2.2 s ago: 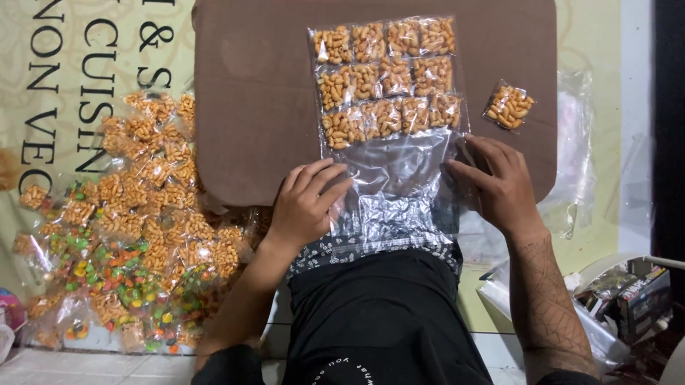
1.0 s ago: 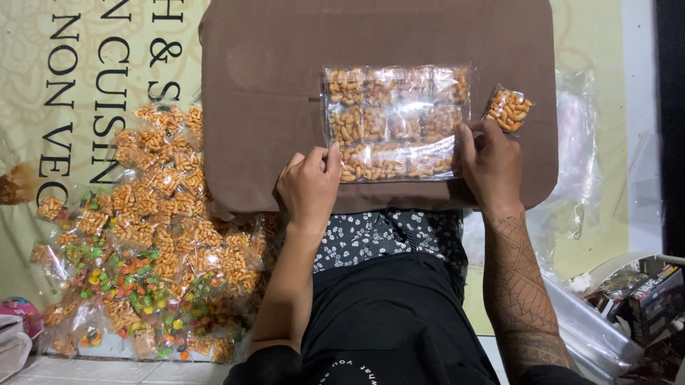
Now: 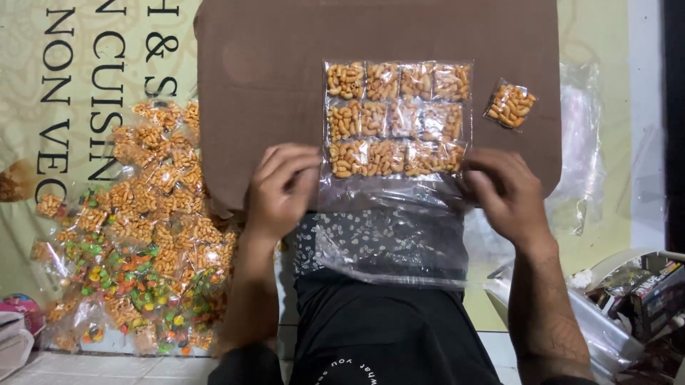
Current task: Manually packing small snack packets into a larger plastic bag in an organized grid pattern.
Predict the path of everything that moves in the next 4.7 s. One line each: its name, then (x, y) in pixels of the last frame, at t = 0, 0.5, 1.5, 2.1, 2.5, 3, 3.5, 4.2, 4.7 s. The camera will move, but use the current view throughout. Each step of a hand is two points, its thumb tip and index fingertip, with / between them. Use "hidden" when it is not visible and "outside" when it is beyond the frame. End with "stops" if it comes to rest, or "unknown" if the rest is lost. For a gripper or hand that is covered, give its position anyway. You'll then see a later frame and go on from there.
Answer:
large clear plastic bag of snack packets: (396, 155) (399, 114) (380, 97) (368, 88) (361, 87) (368, 89) (373, 89) (382, 94) (396, 98)
pair of small orange snack packets: (366, 157) (380, 116) (350, 91) (339, 97) (346, 90) (342, 140) (355, 152) (474, 225) (500, 38)
pair of small orange snack packets: (433, 157) (438, 95) (410, 59) (408, 68) stops
left hand: (314, 171)/(322, 163) (369, 137)/(354, 97) (385, 172)/(388, 161) (396, 180)/(392, 162) (352, 135)/(328, 90) (341, 103)/(328, 74) (342, 102)/(327, 70) (350, 100)/(333, 73) (408, 183)/(400, 136)
right hand: (470, 179)/(467, 161) (443, 113)/(448, 76) (419, 216)/(418, 200) (339, 137)/(336, 102) (334, 138)/(332, 98) (332, 156)/(334, 116) (357, 171)/(350, 140) (467, 239)/(476, 210) (493, 53)/(503, 25)

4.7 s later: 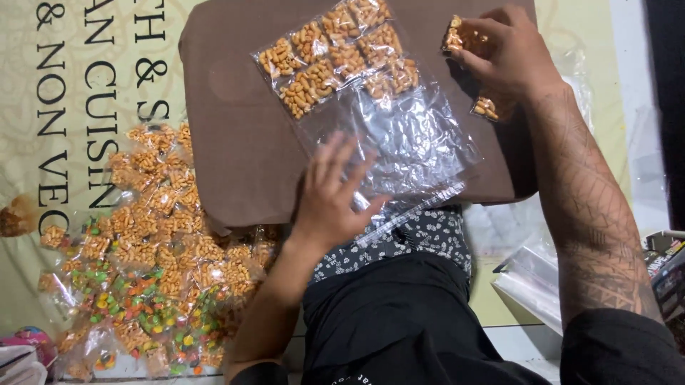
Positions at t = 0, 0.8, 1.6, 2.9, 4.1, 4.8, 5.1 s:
large clear plastic bag of snack packets: (366, 112) (346, 113) (352, 106) (360, 113) (360, 175) (363, 165) (363, 162)
pair of small orange snack packets: (466, 37) (489, 43) stops
pair of small orange snack packets: (391, 80) (391, 80) (391, 147) (467, 64) (466, 70) stops
left hand: (389, 195)/(375, 150) (389, 197)/(390, 186) (346, 141)/(328, 109) (379, 232)/(378, 194) (319, 224)/(322, 206) (302, 175)/(298, 188) (306, 172)/(289, 159)
right hand: (462, 53)/(467, 24) (383, 170)/(371, 131) (366, 165)/(374, 148) (451, 99)/(457, 59) (424, 180)/(416, 175) (432, 145)/(432, 153) (427, 146)/(439, 127)

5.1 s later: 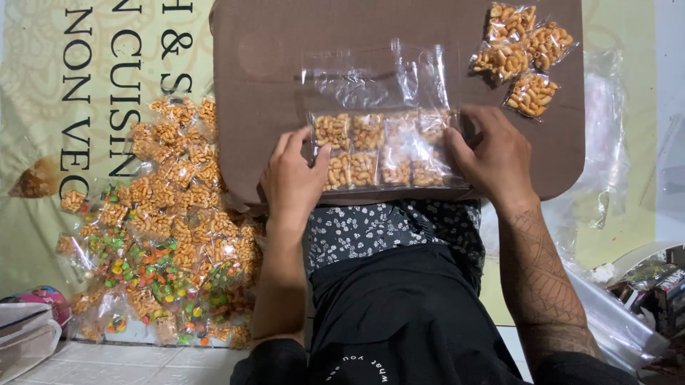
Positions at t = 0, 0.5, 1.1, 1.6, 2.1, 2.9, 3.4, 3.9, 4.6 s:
large clear plastic bag of snack packets: (383, 144) (387, 152) (388, 100) (385, 141) (377, 132) (374, 133) (323, 91) (267, 58) (235, 37)
left hand: (326, 148)/(310, 135) (323, 146)/(290, 109) (310, 149)/(308, 150) (328, 194)/(331, 189) (316, 149)/(315, 153) (331, 156)/(323, 132) (292, 152)/(292, 150) (274, 145)/(297, 128) (298, 92)/(283, 53)
right hand: (450, 133)/(464, 115) (444, 140)/(451, 110) (454, 142)/(469, 130) (458, 168)/(456, 171) (447, 128)/(458, 154) (441, 159)/(436, 128) (390, 7)/(395, 16) outside (231, 16)/outside

